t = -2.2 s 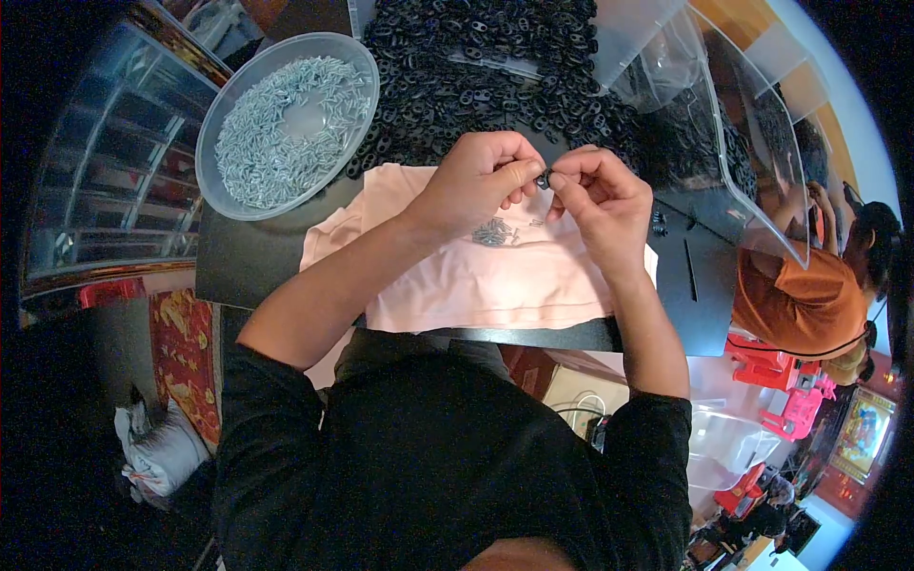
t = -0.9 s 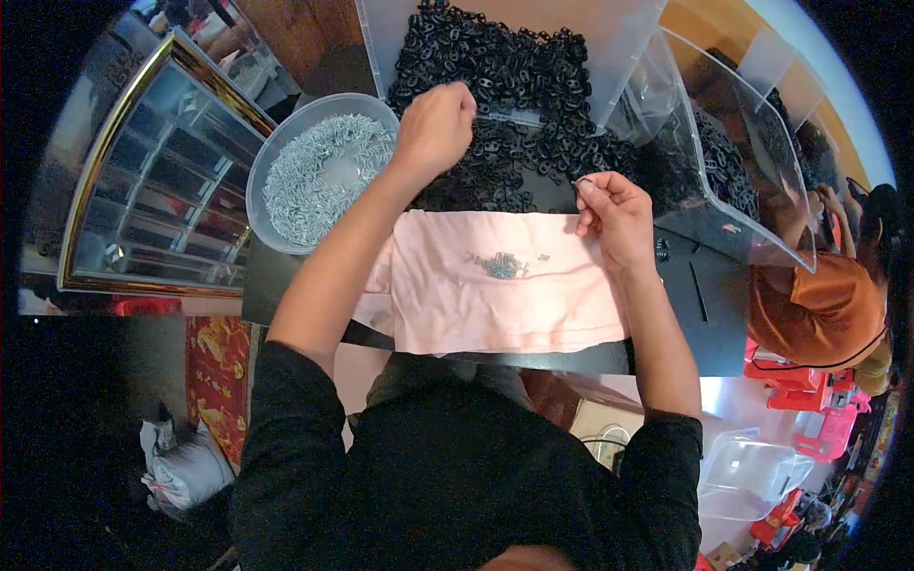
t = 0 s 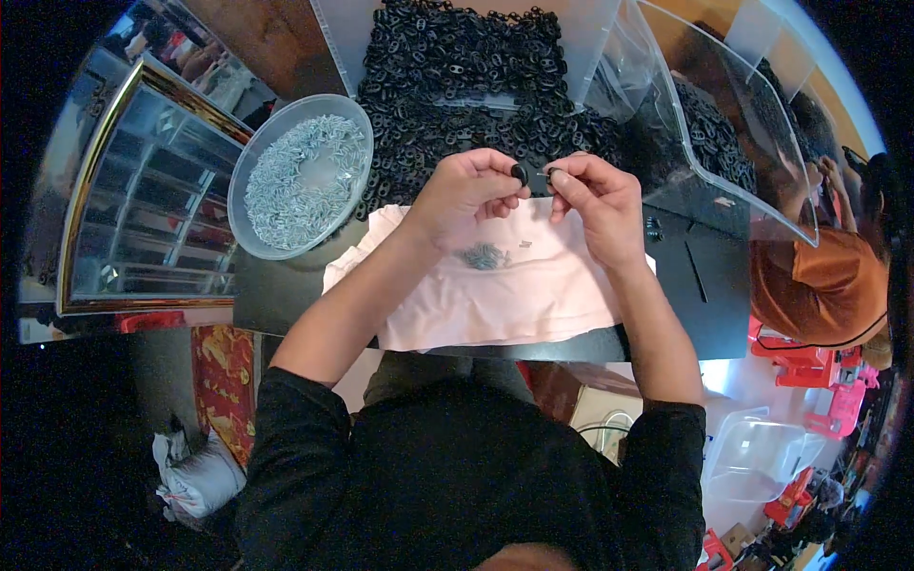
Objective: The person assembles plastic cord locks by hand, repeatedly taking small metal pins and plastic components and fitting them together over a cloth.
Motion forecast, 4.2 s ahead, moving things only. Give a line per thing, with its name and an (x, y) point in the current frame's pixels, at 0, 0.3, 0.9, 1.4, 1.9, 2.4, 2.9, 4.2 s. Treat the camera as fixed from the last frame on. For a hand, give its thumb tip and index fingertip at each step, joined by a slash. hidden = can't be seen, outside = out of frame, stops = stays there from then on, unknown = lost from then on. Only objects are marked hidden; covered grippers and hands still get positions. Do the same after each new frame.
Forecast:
black plastic cord lock piece: (550, 176) (552, 175) (551, 179) (545, 185) (536, 190) (535, 183) (531, 183) (753, 126)
black plastic cord lock piece: (520, 174) (524, 187) (533, 197) (535, 204) (535, 201) (533, 192) (528, 190) (755, 131)
left hand: (516, 181)/(517, 175) (524, 202)/(523, 194) (525, 200)/(526, 194) (527, 202)/(527, 200) (528, 195)/(527, 194) (525, 186)/(526, 188) (522, 186)/(522, 187) (489, 144)/(496, 144)
right hand: (557, 175)/(550, 172) (556, 176)/(549, 171) (556, 179)/(546, 171) (551, 188)/(541, 174) (543, 192)/(533, 177) (546, 191)/(536, 172) (532, 205)/(535, 177) (749, 144)/(754, 120)

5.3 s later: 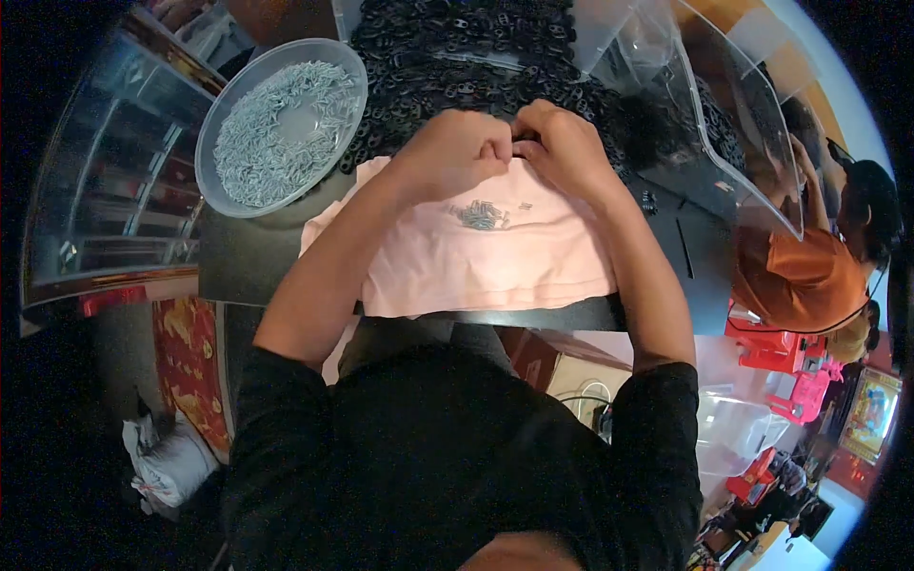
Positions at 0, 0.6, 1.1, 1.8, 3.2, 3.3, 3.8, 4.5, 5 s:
black plastic cord lock piece: (520, 140) (517, 137) (529, 136) (517, 163) (521, 153) (523, 144) (520, 143) (530, 148) (537, 152)
left hand: (500, 162)/(496, 156) (518, 200)/(519, 190) (519, 192)/(527, 180) (519, 147)/(518, 128) (499, 146)/(501, 149) (491, 137)/(494, 141) (479, 130)/(477, 140) (507, 154)/(512, 150) (519, 152)/(519, 157)
right hand: (524, 143)/(525, 129) (518, 142)/(532, 133) (537, 139)/(544, 132) (520, 177)/(526, 165) (519, 168)/(520, 146) (517, 160)/(518, 142) (514, 154)/(513, 142) (538, 160)/(540, 143) (544, 162)/(543, 143)

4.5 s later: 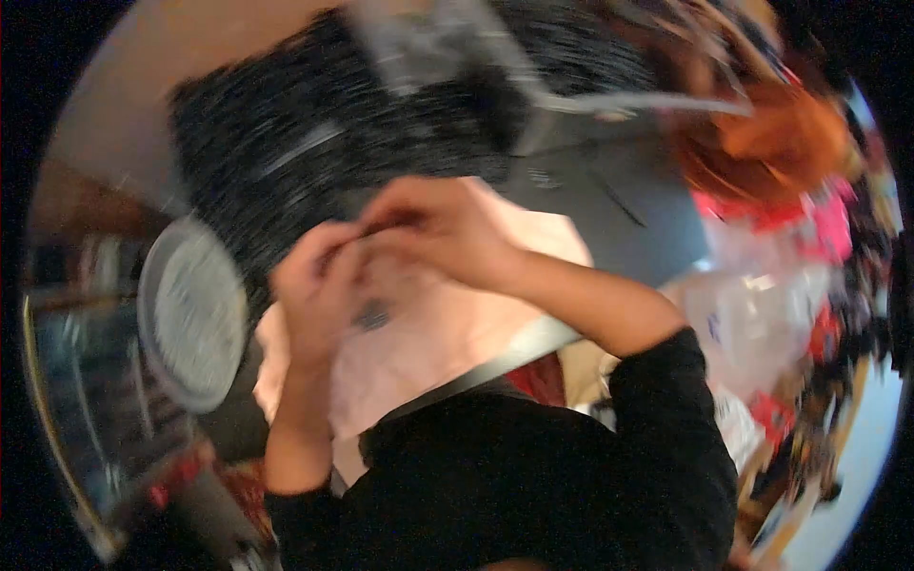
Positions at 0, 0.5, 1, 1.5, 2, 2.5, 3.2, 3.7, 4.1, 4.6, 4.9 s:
black plastic cord lock piece: (363, 233) (372, 232) (373, 228) (372, 233) (389, 218) (396, 182) (384, 206) (378, 220) stops
black plastic cord lock piece: hidden hidden hidden hidden hidden hidden (358, 230) (384, 237) stops
left hand: (356, 244)/(358, 237) (360, 240)/(366, 241) (363, 236)/(369, 237) (368, 240)/(365, 244) (347, 241)/(340, 226) (323, 184)/(310, 176) (353, 244)/(348, 231) (370, 246)/(366, 239) (377, 239)/(374, 237) stops
right hand: (378, 240)/(370, 220) (384, 237)/(372, 219) (384, 232)/(371, 221) (381, 229)/(372, 221) (393, 201)/(392, 208) (399, 176)/(396, 179) (392, 204)/(376, 195) (388, 218)/(377, 210) (388, 216)/(383, 210) (386, 231)/(380, 217) (383, 250)/(370, 220)

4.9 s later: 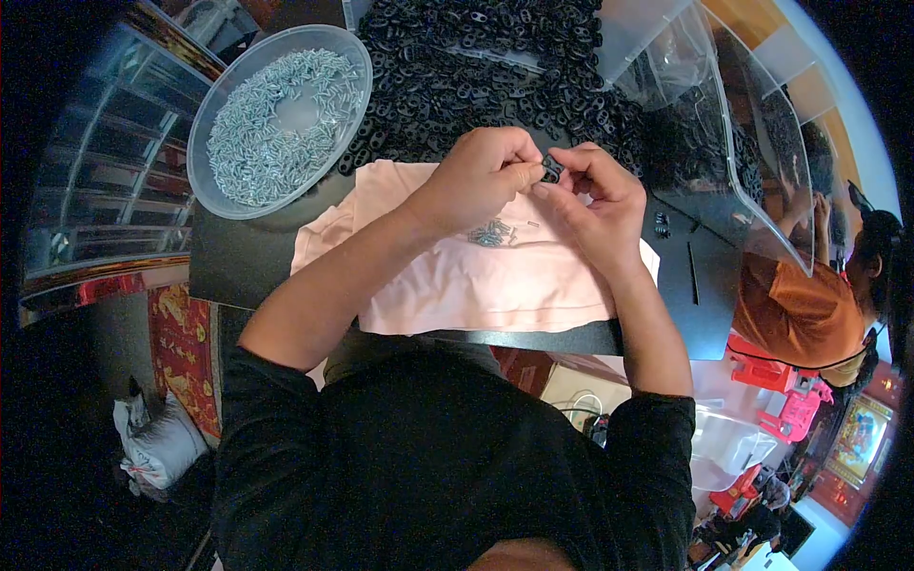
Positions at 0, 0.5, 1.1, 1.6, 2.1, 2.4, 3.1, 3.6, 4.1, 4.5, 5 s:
black plastic cord lock piece: (553, 166) (552, 168) (552, 164) (546, 170) (700, 150) hidden hidden hidden hidden hidden hidden
black plastic cord lock piece: (548, 174) (550, 179) (547, 174) (544, 175) (700, 154) hidden hidden hidden hidden hidden hidden
black plastic cord lock piece: hidden hidden hidden hidden hidden hidden (556, 131) (572, 160) (555, 175) (562, 165) (573, 155)
small metal pin: (533, 223) (533, 223) (533, 223) (533, 223) (533, 223) (536, 214) (545, 191) (551, 173) (546, 161) (538, 156) (555, 172)
left hand: (539, 173)/(534, 174) (541, 177)/(535, 179) (539, 169)/(531, 171) (536, 176)/(532, 178) (536, 163)/(526, 166) (537, 226)/(533, 219) (549, 229)/(550, 224) (545, 169)/(543, 176) (540, 157)/(535, 173) (535, 152)/(532, 170) (540, 164)/(546, 164)
right hand: (541, 186)/(552, 156) (558, 173)/(556, 158) (546, 185)/(553, 158) (540, 188)/(549, 162) (700, 161)/(720, 141) (792, 172)/(811, 164) (563, 135)/(565, 124) (579, 162)/(574, 152) (564, 172)/(554, 165) (573, 169)/(567, 158) (578, 165)/(577, 159)

